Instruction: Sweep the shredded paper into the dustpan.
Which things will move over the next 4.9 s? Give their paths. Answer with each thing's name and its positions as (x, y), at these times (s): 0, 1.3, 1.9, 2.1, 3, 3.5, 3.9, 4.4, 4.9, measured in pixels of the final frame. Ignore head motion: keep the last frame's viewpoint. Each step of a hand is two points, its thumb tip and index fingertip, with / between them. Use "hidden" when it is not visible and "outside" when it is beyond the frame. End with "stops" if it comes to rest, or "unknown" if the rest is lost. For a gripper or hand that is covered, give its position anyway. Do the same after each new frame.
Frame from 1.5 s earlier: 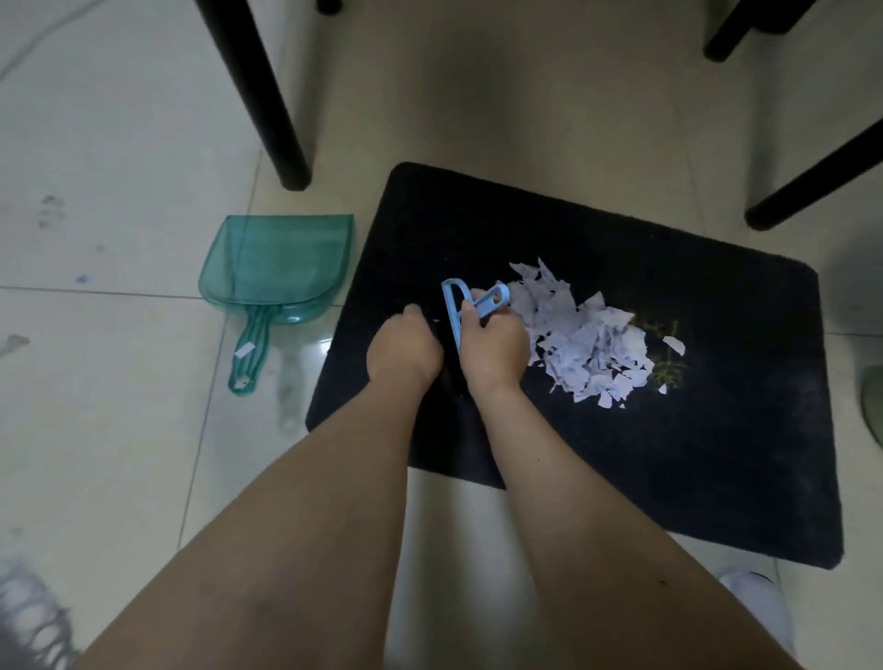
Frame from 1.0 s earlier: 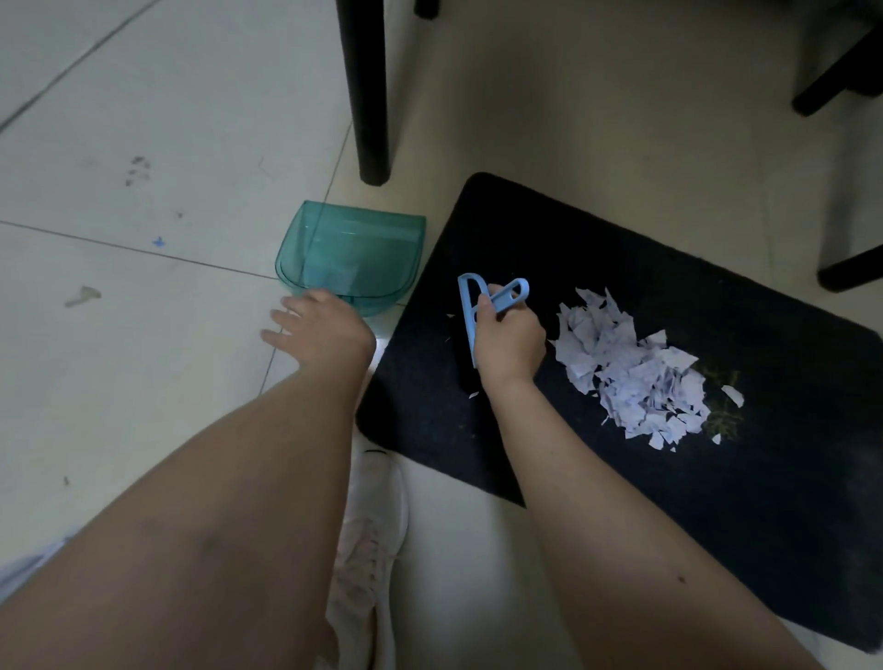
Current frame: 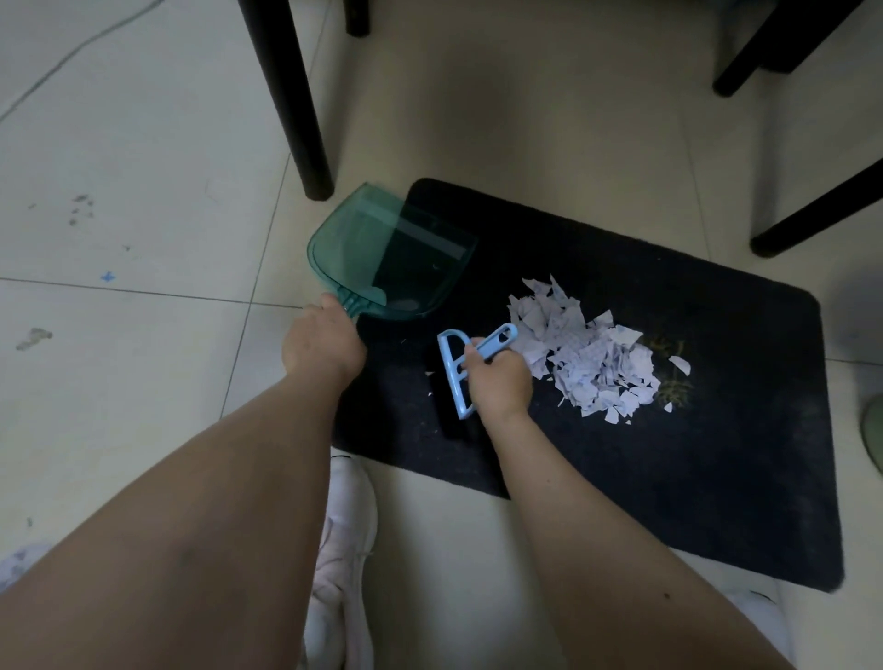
translucent green dustpan: (390, 257) (409, 311) (433, 310) (436, 315) (446, 353) (439, 352) (436, 350) (448, 346) (456, 341)
small blue hand brush: (461, 367) (547, 373) (555, 370) (581, 357) (608, 312) (600, 297) (589, 284) (567, 281) (527, 303)
pile of shredded white paper: (585, 354) (585, 354) (585, 354) (585, 354) (585, 354) (585, 354) (564, 342) (555, 340) (535, 345)
left hand: (346, 328)/(327, 315) (332, 358)/(323, 335) (367, 362)/(353, 341) (365, 362)/(352, 342) (401, 380)/(408, 318) (384, 369)/(375, 352) (377, 363)/(371, 346) (392, 360)/(382, 342) (401, 355)/(393, 337)
right hand: (473, 341)/(468, 352) (563, 354)/(552, 373) (571, 348)/(564, 370) (602, 336)/(592, 358) (624, 300)/(619, 295) (610, 288)/(612, 281) (592, 286)/(591, 280) (576, 281)/(573, 270) (537, 302)/(536, 313)

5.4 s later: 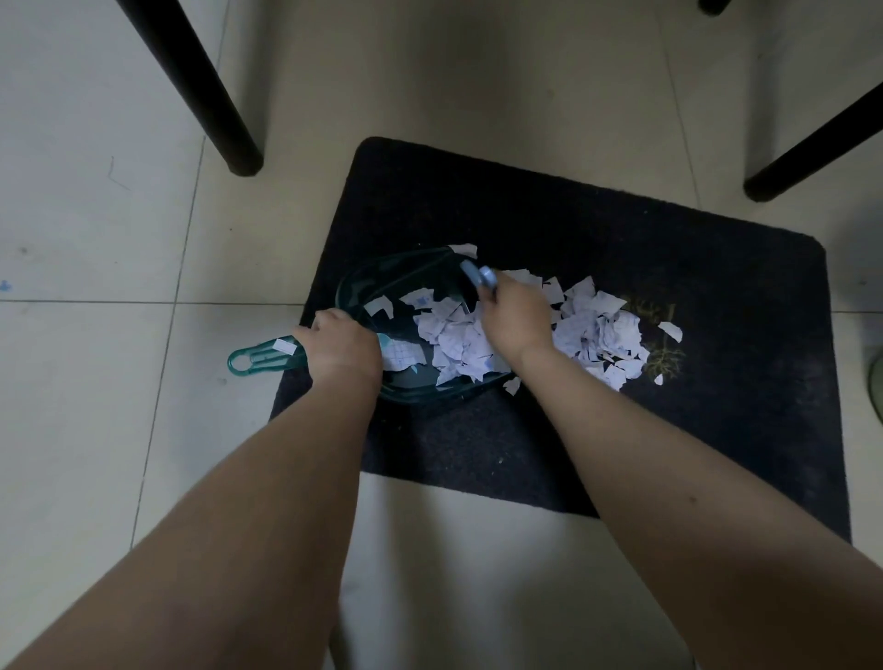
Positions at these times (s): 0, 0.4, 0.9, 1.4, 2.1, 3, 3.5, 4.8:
translucent green dustpan: (414, 326) (411, 325) (408, 329) (425, 325) (457, 326) (488, 330) (498, 331) (489, 327)
small blue hand brush: (479, 276) (503, 234) (468, 267) (615, 253) (577, 272) (693, 310) (623, 300) (550, 298)
pile of shredded white paper: (476, 336) (451, 335) (439, 340) (506, 337) (534, 337) (573, 349) (605, 353) (555, 344)
left hand: (349, 354)/(342, 331) (344, 352)/(338, 331) (345, 357)/(337, 334) (358, 352)/(358, 326) (391, 348)/(388, 324) (419, 357)/(418, 334) (431, 357)/(429, 330) (425, 353)/(425, 328)
right hand: (485, 283)/(480, 273) (511, 237)/(507, 221) (481, 267)/(468, 260) (626, 259)/(625, 251) (586, 273)/(585, 268) (697, 318)/(700, 306) (633, 308)/(629, 290) (559, 304)/(549, 288)

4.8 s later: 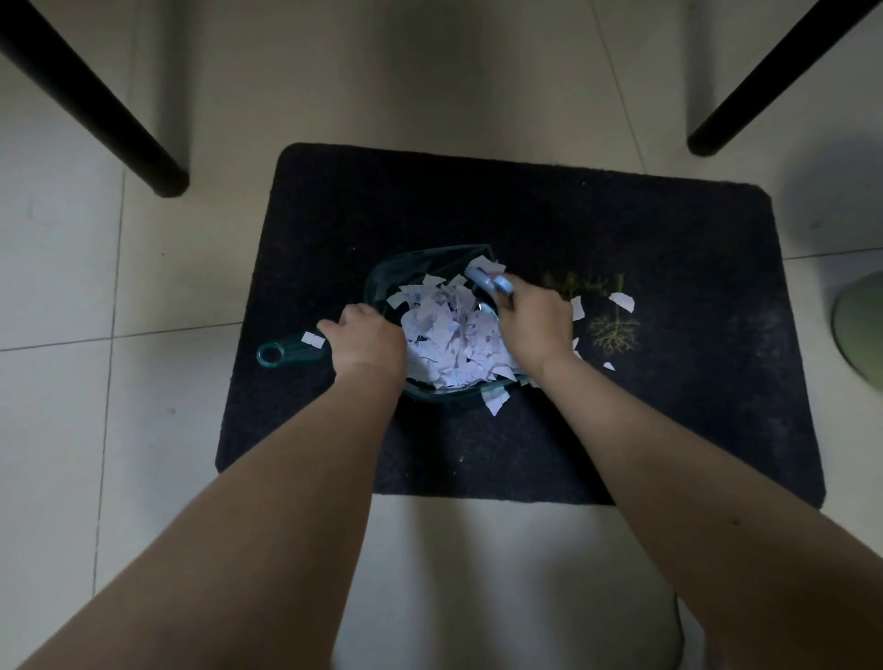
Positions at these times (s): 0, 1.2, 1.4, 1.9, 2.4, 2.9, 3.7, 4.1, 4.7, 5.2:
translucent green dustpan: (433, 321) (363, 387) (367, 385) (390, 370) (398, 362) (394, 358) (394, 358) (388, 354) (387, 347) (387, 334)
small blue hand brush: (491, 283) (581, 342) (531, 342) (516, 332) (506, 326) (397, 347) (441, 280) (371, 322) (480, 284) (518, 262)
pile of shredded white paper: (455, 336) (386, 404) (389, 402) (415, 383) (420, 371) (369, 363) (380, 366) (359, 363) (376, 359) (375, 345)
left hand: (369, 357)/(369, 331) (276, 424)/(282, 398) (277, 418)/(282, 392) (303, 399)/(307, 378) (318, 395)/(320, 372) (317, 394)/(321, 372) (310, 392)/(316, 369) (316, 392)/(316, 369) (301, 383)/(305, 363) (304, 363)/(308, 341)
right hand: (500, 289)/(490, 273) (582, 353)/(588, 335) (539, 351)/(536, 345) (517, 344)/(517, 327) (509, 339)/(514, 318) (398, 363)/(407, 326) (453, 293)/(445, 260) (385, 342)/(384, 300) (489, 287)/(486, 270) (528, 268)/(523, 251)

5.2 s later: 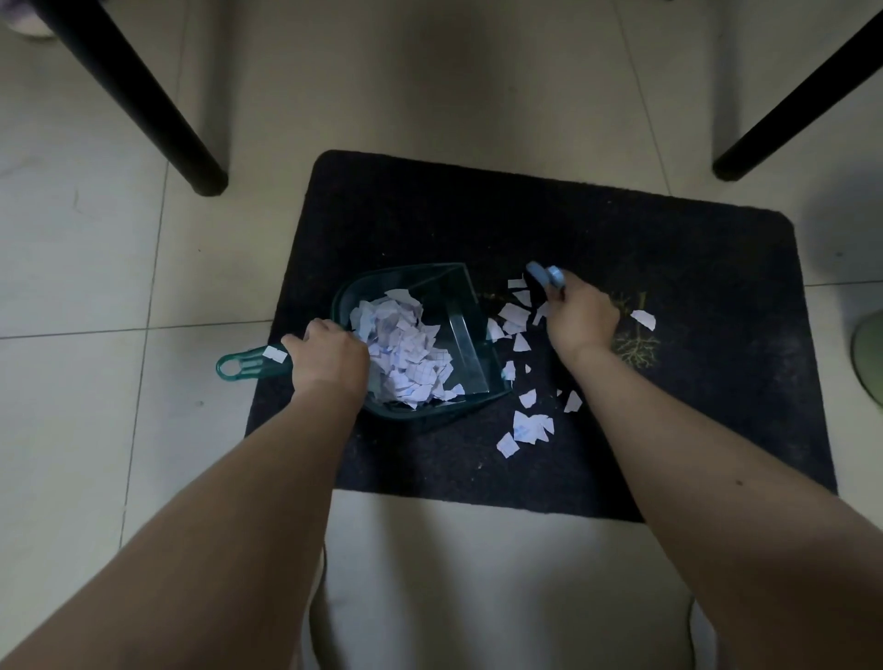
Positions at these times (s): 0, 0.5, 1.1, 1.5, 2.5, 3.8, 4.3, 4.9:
translucent green dustpan: (414, 340) (414, 339) (414, 339) (414, 340) (373, 358) (389, 352) (410, 353) (410, 351)
small blue hand brush: (545, 276) (534, 274) (496, 289) (535, 275) (526, 316) (503, 308) (508, 327) (513, 329)
pile of shredded white paper: (402, 349) (403, 349) (403, 349) (406, 349) (369, 367) (383, 359) (406, 358) (406, 358)
left hand: (333, 364)/(337, 342) (333, 361)/(336, 346) (334, 359)/(335, 345) (334, 362)/(335, 345) (288, 382)/(292, 366) (305, 375)/(308, 361) (326, 372)/(329, 359) (327, 374)/(330, 357)
right hand: (556, 282)/(551, 266) (546, 280)/(544, 262) (505, 294)/(501, 283) (545, 278)/(542, 273) (531, 325)/(530, 319) (515, 307)/(510, 294) (521, 323)/(513, 312) (523, 324)/(513, 318)

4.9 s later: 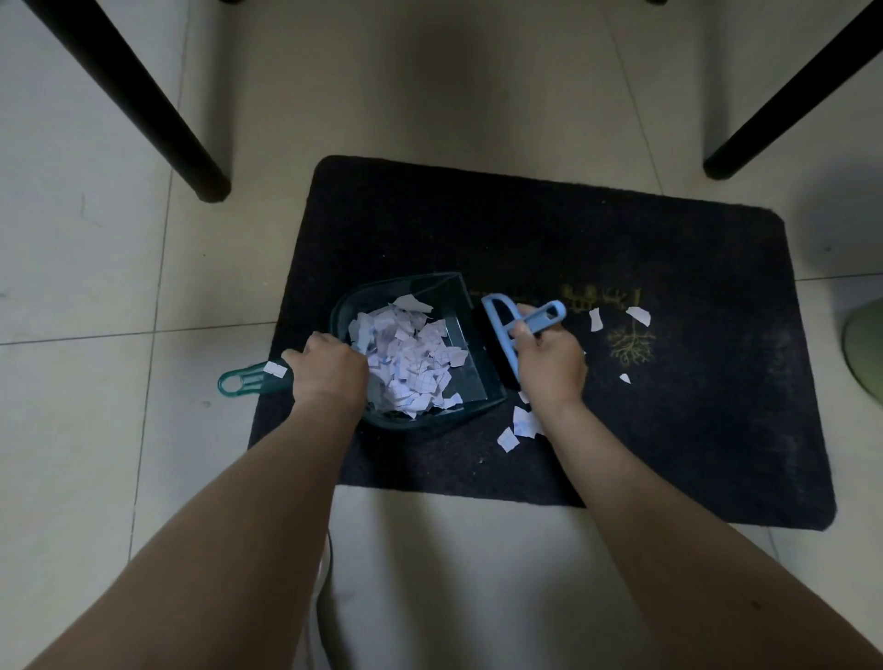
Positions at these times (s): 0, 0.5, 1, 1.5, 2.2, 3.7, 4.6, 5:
translucent green dustpan: (411, 349) (387, 398) (415, 424) (420, 421) (418, 414) (416, 389) (449, 370) (455, 368)
small blue hand brush: (510, 326) (615, 372) (561, 389) (566, 380) (581, 423) (549, 357) (571, 377) (608, 363)
pile of shredded white paper: (407, 356) (381, 402) (406, 429) (415, 426) (411, 422) (411, 395) (444, 375) (450, 373)
left hand: (331, 372)/(333, 356) (303, 419)/(309, 398) (328, 446)/(330, 420) (331, 446)/(335, 425) (331, 443)/(333, 423) (332, 415)/(336, 399) (365, 395)/(370, 376) (373, 393)/(376, 376)
right hand: (521, 321)/(510, 316) (621, 383)/(616, 384) (567, 396)/(562, 394) (574, 388)/(571, 379) (605, 412)/(597, 423) (578, 348)/(573, 343) (598, 367)/(590, 365) (636, 353)/(629, 353)

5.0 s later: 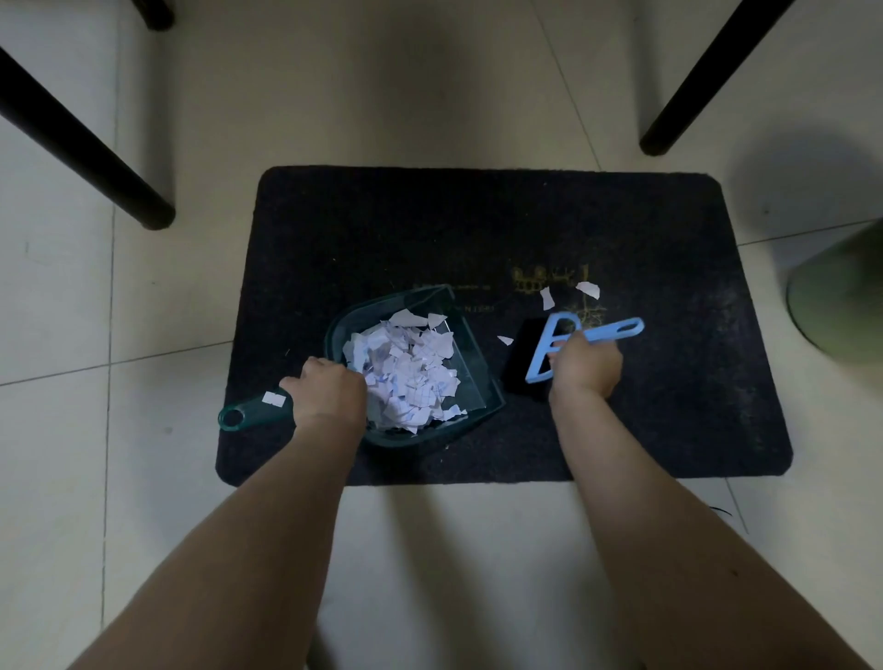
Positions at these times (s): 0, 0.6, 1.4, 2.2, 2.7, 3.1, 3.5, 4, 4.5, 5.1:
translucent green dustpan: (408, 366) (408, 366) (486, 360) (487, 359) (486, 326) (487, 326) (483, 325) (461, 331) stops
small blue hand brush: (556, 345) (518, 363) (651, 355) (596, 377) (641, 296) (612, 314) (573, 326) (599, 309) (597, 308) (576, 301)
pile of shredded white paper: (404, 372) (406, 371) (479, 363) (482, 363) (480, 332) (480, 331) (478, 330) (456, 337) stops
left hand: (327, 399)/(332, 383) (333, 401)/(337, 381) (411, 381)/(414, 365) (412, 389)/(414, 369) (411, 355)/(415, 340) (413, 355)/(417, 338) (413, 352)/(417, 337) (386, 360)/(390, 346) stops
right hand: (581, 333)/(575, 333) (540, 350)/(535, 344) (683, 339)/(682, 344) (625, 359)/(623, 359) (669, 281)/(667, 283) (641, 296)/(639, 295) (597, 304)/(596, 302) (622, 288)/(620, 288) (622, 294)/(619, 289) (601, 282)/(594, 281)

